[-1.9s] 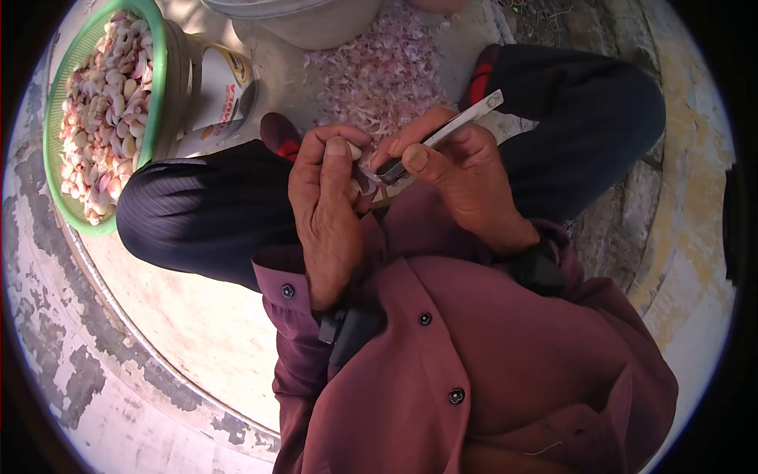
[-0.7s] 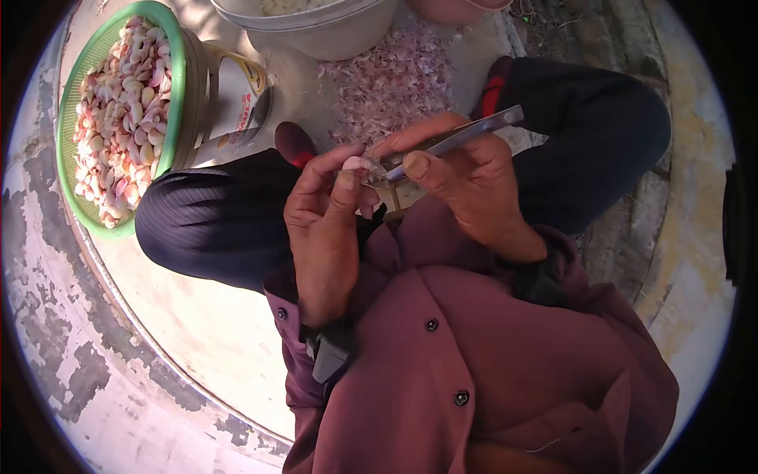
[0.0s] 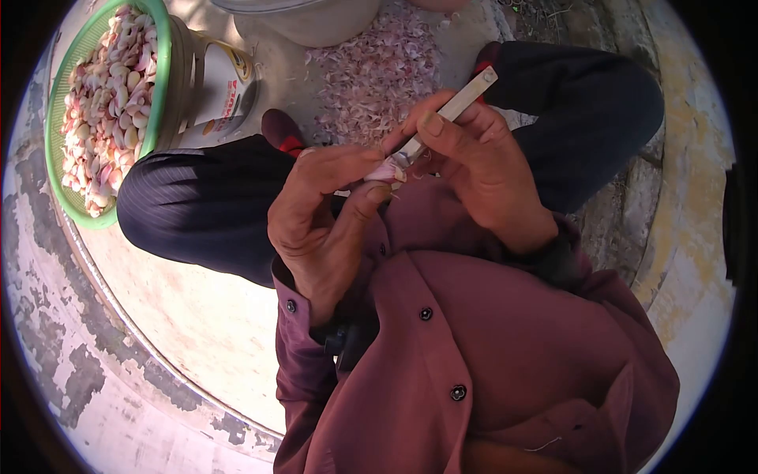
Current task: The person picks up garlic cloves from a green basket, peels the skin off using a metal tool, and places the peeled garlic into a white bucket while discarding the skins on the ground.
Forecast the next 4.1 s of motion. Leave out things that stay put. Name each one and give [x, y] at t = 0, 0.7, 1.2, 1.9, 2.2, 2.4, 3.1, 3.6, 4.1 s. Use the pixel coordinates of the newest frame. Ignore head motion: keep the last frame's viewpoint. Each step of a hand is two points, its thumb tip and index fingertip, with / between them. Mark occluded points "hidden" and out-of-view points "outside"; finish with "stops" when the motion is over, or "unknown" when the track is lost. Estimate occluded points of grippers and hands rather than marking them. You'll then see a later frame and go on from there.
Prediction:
metal peeling tweezers: [448, 114] [463, 98] [460, 144] [465, 119] [470, 127] [459, 120] [499, 77] [448, 87] [431, 90]
pink-skinned garlic clove: [384, 172] [389, 164] [369, 147] [375, 156] [382, 156] [395, 172] [374, 150] hidden hidden
left hand: [383, 190]/[369, 160] [382, 170]/[384, 148] [359, 153]/[357, 136] [360, 155]/[364, 139] [369, 155]/[368, 141] [372, 165]/[382, 149] [372, 153]/[380, 126] unknown
right hand: [434, 114]/[411, 131] [440, 106]/[420, 111] [403, 166]/[402, 140] [445, 128]/[426, 106] [435, 145]/[422, 130] [425, 139]/[412, 129] [484, 76]/[468, 69] [419, 108]/[419, 105] [408, 105]/[410, 102]

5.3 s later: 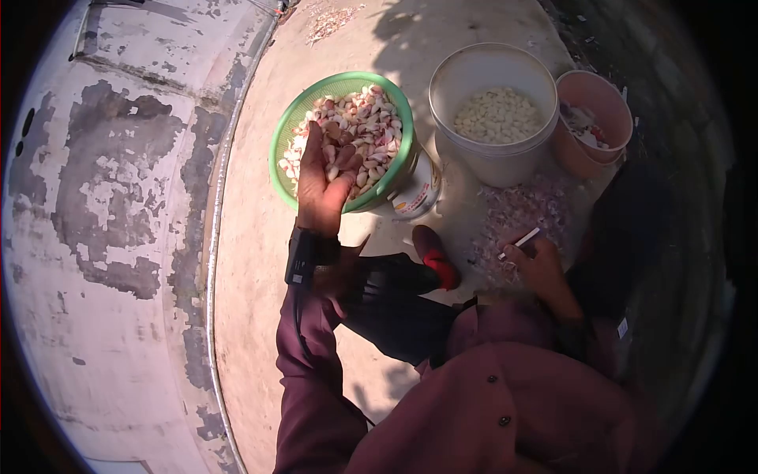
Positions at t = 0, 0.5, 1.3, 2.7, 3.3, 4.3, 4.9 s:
metal peeling tweezers: [520, 243] [554, 253] [541, 242] [554, 230] [546, 250] [553, 249] [554, 247]
handful of garlic cloves: [339, 172] [483, 276] [477, 274] [476, 253] [484, 268] [487, 268] [494, 271]
large white garlic clove: hidden hidden [493, 267] [497, 248] [502, 269] [508, 262] [515, 268]
left hand: [319, 128]/[337, 136] [483, 247]/[493, 253] [480, 250]/[493, 253] [492, 248]/[495, 245] [490, 252]/[502, 265] [499, 253]/[505, 253] [505, 255]/[514, 255]
right hand: [509, 251]/[510, 248] [519, 264]/[518, 247] [528, 244]/[518, 243] [534, 237]/[532, 227] [525, 263]/[522, 257] [536, 256]/[535, 244] [550, 245]/[538, 249]

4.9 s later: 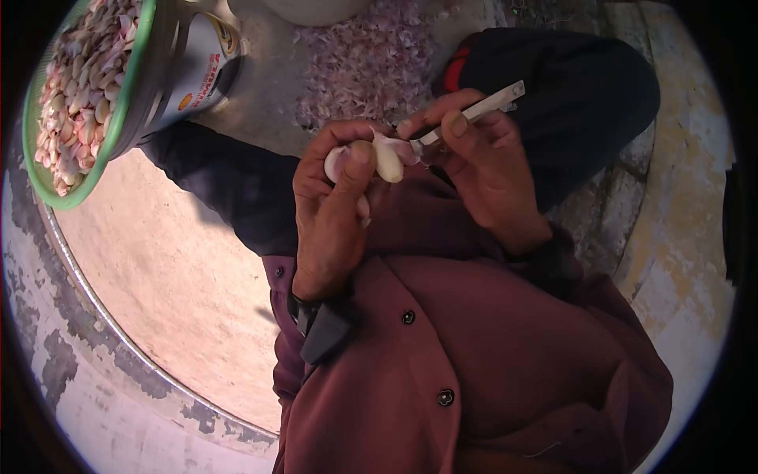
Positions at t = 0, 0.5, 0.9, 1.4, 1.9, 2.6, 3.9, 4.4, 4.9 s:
metal peeling tweezers: [470, 115] [489, 78] [453, 100] [440, 111] [463, 82] [436, 250] [425, 144] [417, 110] [436, 106]
handful of garlic cloves: [346, 178] [341, 175] [344, 171] hidden [298, 105] [341, 214] [326, 199] [317, 182] [310, 179]
large white garlic clove: [387, 160] [375, 149] [378, 143] hidden hidden hidden hidden hidden hidden
pointed garlic clove: hidden hidden hidden hidden [285, 83] [335, 194] [329, 150] [331, 150] [336, 154]
left hand: [361, 142]/[377, 134] [384, 162]/[378, 151] [383, 150]/[369, 136] unknown
right hand: [462, 111]/[431, 119] [461, 75]/[452, 67] [423, 109]/[408, 106] [411, 130]/[402, 128] [432, 98]/[416, 93] [372, 258]/[358, 231] [365, 169]/[363, 144] [389, 119]/[371, 120] [396, 123]/[384, 110]

